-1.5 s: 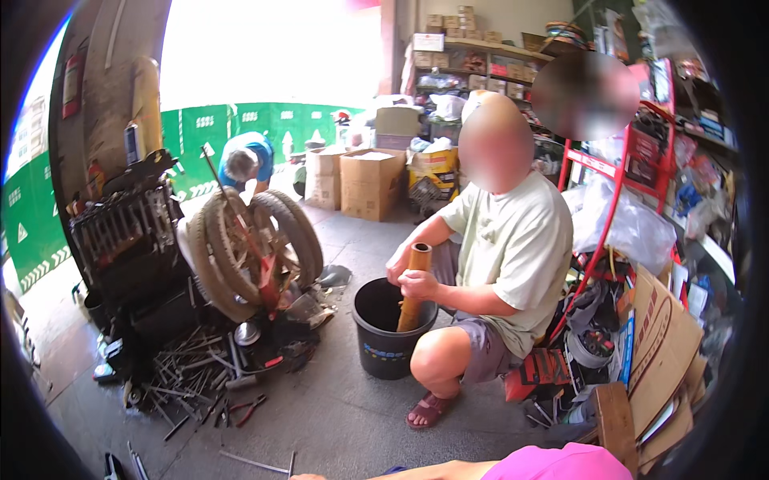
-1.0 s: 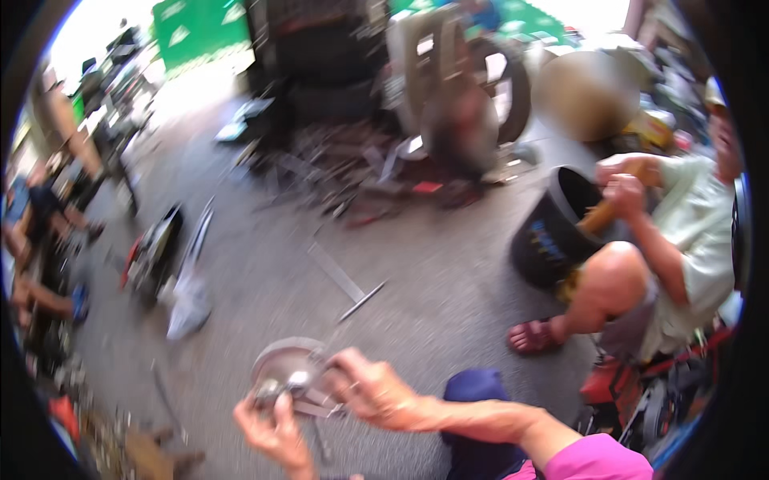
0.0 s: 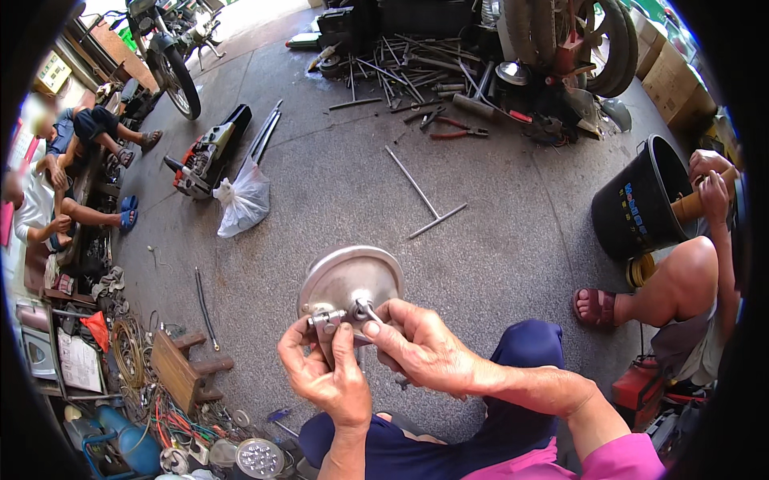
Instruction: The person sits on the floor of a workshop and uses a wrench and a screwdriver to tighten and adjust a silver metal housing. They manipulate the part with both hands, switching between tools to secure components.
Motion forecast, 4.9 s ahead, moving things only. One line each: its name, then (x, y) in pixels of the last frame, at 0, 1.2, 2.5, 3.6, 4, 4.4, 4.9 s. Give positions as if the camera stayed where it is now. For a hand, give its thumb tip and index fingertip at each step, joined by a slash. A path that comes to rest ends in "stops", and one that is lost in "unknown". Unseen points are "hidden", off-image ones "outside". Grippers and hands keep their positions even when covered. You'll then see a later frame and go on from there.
round silver metal brake housing: (351, 292) (423, 407) (544, 406) outside outside (537, 466) (495, 468)
long silver combination wrench: (379, 322) (456, 311) (407, 338) hidden hidden hidden (364, 340)
left hand: (344, 326)/(311, 319) (365, 346)/(331, 332) (368, 340)/(350, 321) (396, 336)/(377, 320) (395, 334)/(382, 313) (359, 313)/(348, 297) (336, 317)/(334, 307)
right hand: (369, 323)/(367, 335) (488, 276)/(455, 299) (417, 335)/(427, 357) (405, 353)/(419, 367) (399, 345)/(399, 352) (375, 343)/(369, 330) (369, 371)/(368, 347)

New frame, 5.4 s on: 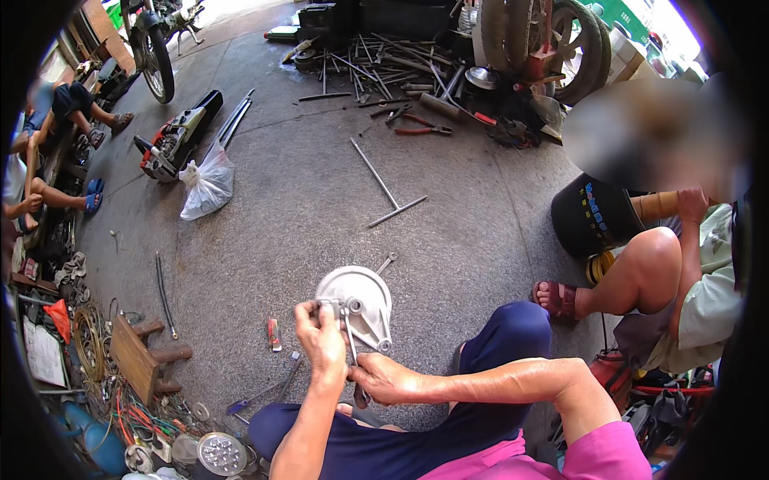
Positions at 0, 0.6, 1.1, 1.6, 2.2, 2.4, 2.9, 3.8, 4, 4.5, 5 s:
round silver metal brake housing: (356, 304) (410, 315) (425, 307) (425, 307) (425, 307) (425, 307) (425, 307) (425, 307) (425, 307) (425, 307) (417, 308)
long silver combination wrench: (352, 346) (401, 313) (373, 347) (421, 280) (495, 210) (478, 223) (469, 239) (455, 255) (459, 254) (482, 230) (429, 316)
small silver combination wrench: (384, 265) (384, 265) (384, 265) (387, 262) (373, 299) (373, 312) (388, 317) hidden hidden (393, 323) (391, 322)
left hand: (326, 306)/(323, 305) (375, 323)/(373, 321) (369, 304)/(362, 305) (365, 285)/(355, 280) (360, 305)/(355, 305) (364, 314)/(365, 312) (379, 317)/(379, 314) (383, 323)/(382, 316) (389, 321)/(384, 314) (385, 327)/(381, 321) (393, 326)/(386, 319)
right hand: (351, 370)/(361, 391) (406, 331)/(386, 350) (384, 370)/(392, 391) (425, 291)/(410, 315) (502, 204)/(466, 213) (483, 215)/(449, 232) (475, 230)/(437, 254) (460, 251)/(422, 279) (463, 250)/(426, 277) (492, 252)/(476, 260) (437, 318)/(433, 316)

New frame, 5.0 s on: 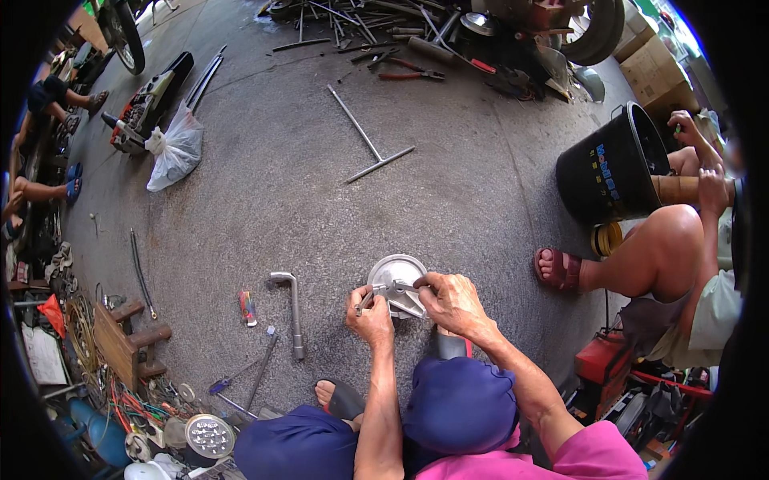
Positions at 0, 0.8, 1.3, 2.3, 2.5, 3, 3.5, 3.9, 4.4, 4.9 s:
round silver metal brake housing: (398, 283) (403, 288) (403, 293) (408, 286) (408, 286) (412, 286) (406, 281) (417, 296) (407, 296) (414, 287)
long silver combination wrench: (415, 288) (391, 265) (393, 279) (426, 306) (421, 305) (432, 311) (405, 286) (389, 276) (388, 279) (416, 312)
right hand: (424, 292)/(420, 288) (388, 250)/(392, 262) (396, 263)/(402, 274) (442, 323)/(439, 308) (435, 323)/(431, 308) (443, 318)/(441, 312) (413, 283)/(415, 282) (375, 246)/(380, 246) (382, 281)/(392, 274) (427, 338)/(424, 330)

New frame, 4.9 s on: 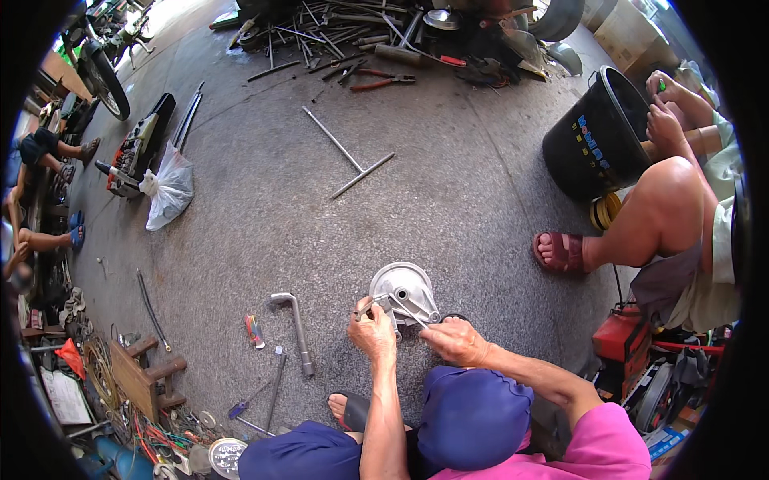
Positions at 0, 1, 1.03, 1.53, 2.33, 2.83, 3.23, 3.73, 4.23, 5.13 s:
round silver metal brake housing: (401, 292) (393, 298) (393, 299) (406, 304) (411, 296) (391, 292) (393, 287) (389, 292) (388, 289) (383, 290)
long silver combination wrench: (415, 317) (397, 286) (397, 286) (386, 289) (382, 285) (360, 279) (392, 326) (403, 329) (407, 308) (394, 292)
small silver combination wrench: (367, 307) (370, 313) (370, 313) (371, 315) (387, 308) (365, 309) (369, 306) (366, 309) (361, 310) (358, 314)
left hand: (374, 308)/(370, 299) (380, 314)/(375, 302) (380, 313)/(375, 302) (387, 314)/(376, 305) (401, 305)/(381, 302) (380, 304)/(362, 299) stops
right hand: (430, 341)/(425, 333) (402, 286)/(411, 282) (400, 286)/(409, 282) (381, 276)/(386, 272) (354, 269)/(361, 267) (341, 257)/(347, 252) (394, 341)/(392, 330) (411, 346)/(408, 340) (431, 331)/(424, 318) (397, 293)/(400, 289)

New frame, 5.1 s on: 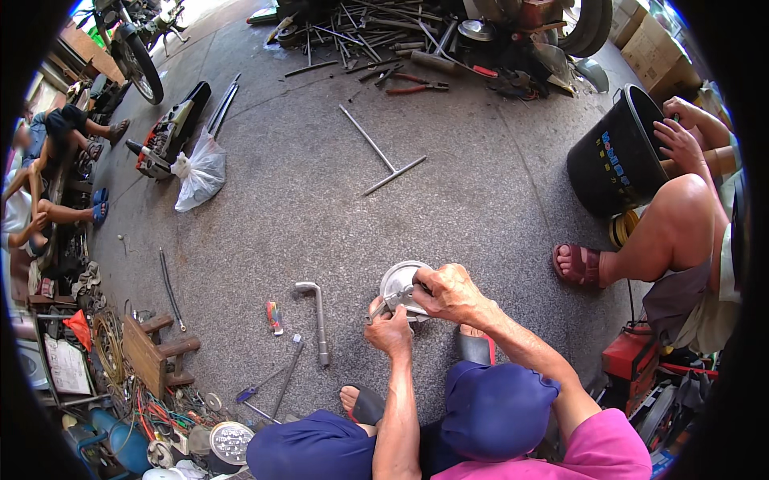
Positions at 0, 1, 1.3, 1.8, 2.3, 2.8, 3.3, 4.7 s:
round silver metal brake housing: (404, 288) (412, 287) (410, 291) (409, 290) (401, 289) (412, 317) (411, 290) (408, 289)
long silver combination wrench: (415, 288) (415, 313) (423, 322) (446, 311) (404, 294) (413, 311) (419, 324) (425, 298)
right hand: (418, 289)/(420, 286) (434, 340)/(429, 334) (447, 339)/(440, 334) (468, 315)/(462, 311) (411, 292)/(416, 289) (376, 291)/(387, 286) (442, 353)/(429, 341) (435, 303)/(445, 305)

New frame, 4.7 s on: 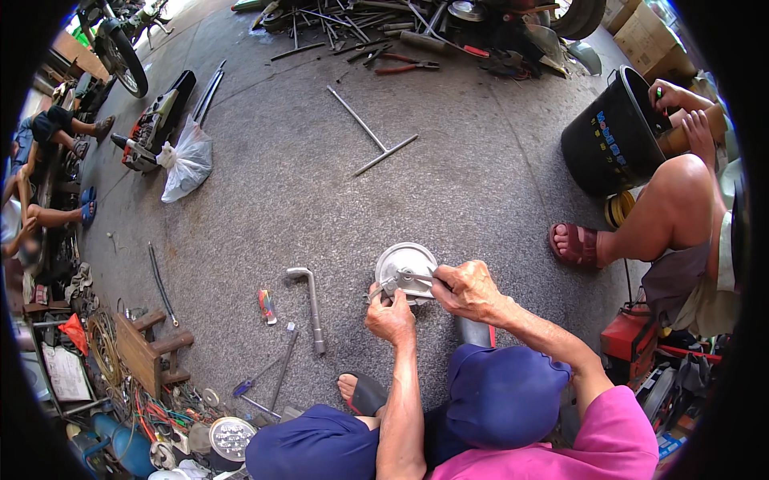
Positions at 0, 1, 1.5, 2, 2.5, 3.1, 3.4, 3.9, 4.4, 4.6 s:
round silver metal brake housing: (405, 270) (409, 272) (411, 271) (405, 271) (410, 286) (407, 273) stops
long silver combination wrench: (425, 278) (409, 294) (429, 303) (422, 279) (421, 293) (419, 306) (422, 304) (458, 295) (445, 258) (445, 258)
left hand: (398, 290)/(381, 281) (397, 291)/(385, 284) (398, 291)/(384, 283) (396, 290)/(382, 282) (396, 290)/(380, 283) (398, 289)/(383, 282) (396, 290)/(378, 282) (394, 290)/(378, 284) (380, 292)/(375, 286) (381, 291)/(376, 285)
right hand: (435, 284)/(445, 286) (421, 322)/(423, 314) (454, 336)/(444, 323) (437, 289)/(432, 280) (376, 254)/(388, 254) (438, 337)/(435, 331) (443, 339)/(436, 329) (461, 289)/(454, 275) (418, 283)/(420, 278) (402, 285)/(403, 282)

